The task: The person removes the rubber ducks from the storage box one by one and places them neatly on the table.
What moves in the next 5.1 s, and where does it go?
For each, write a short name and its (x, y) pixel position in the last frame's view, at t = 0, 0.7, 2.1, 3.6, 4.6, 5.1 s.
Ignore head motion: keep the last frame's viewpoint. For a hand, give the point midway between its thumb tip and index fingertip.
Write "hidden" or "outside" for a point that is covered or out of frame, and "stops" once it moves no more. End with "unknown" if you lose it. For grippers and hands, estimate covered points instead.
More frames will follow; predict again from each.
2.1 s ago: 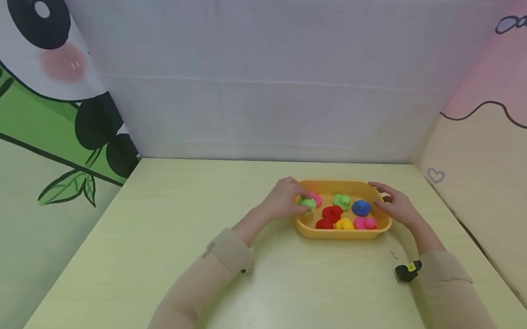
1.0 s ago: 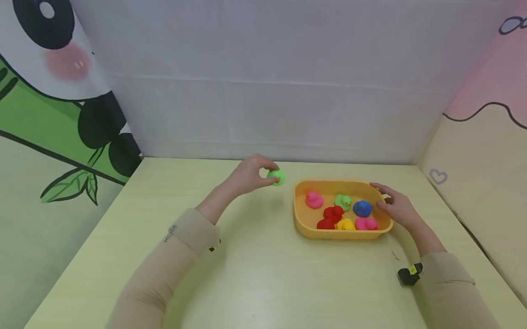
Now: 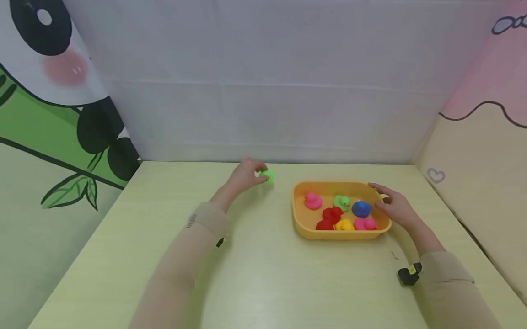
left hand: (260, 175) (262, 177) (282, 183) (305, 197) (307, 200) (304, 195)

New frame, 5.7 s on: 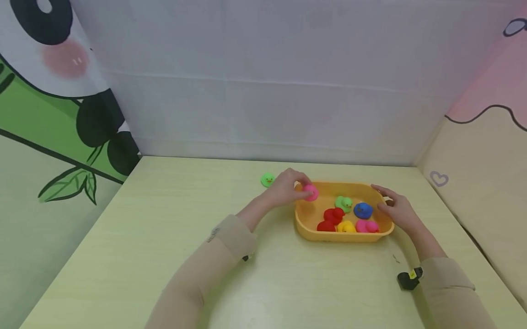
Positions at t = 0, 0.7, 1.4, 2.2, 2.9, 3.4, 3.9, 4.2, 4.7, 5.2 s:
pink rubber duck: (310, 193) (303, 186) (269, 171) (253, 175) (250, 179) stops
left hand: (304, 191) (294, 182) (260, 168) (247, 174) (245, 177) (243, 177) (244, 170) (251, 168) (268, 172) (286, 179)

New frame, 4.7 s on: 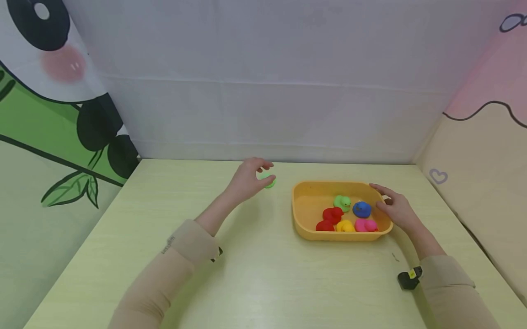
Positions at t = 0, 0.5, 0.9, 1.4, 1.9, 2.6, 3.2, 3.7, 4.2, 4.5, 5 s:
red rubber duck: (333, 214) (333, 214) (333, 214) (333, 214) (333, 214) (333, 214) (333, 214) (334, 212) (334, 209) (332, 206) (328, 203)
left hand: (266, 172) (285, 179) (303, 187) (317, 197) (323, 204) (329, 209) (333, 212) (332, 212) (331, 209) (330, 205) (327, 202)

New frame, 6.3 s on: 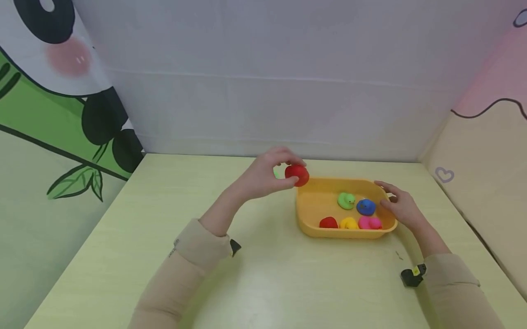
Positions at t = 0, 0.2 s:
red rubber duck: (297, 175) (284, 177)
left hand: (292, 172) (279, 174)

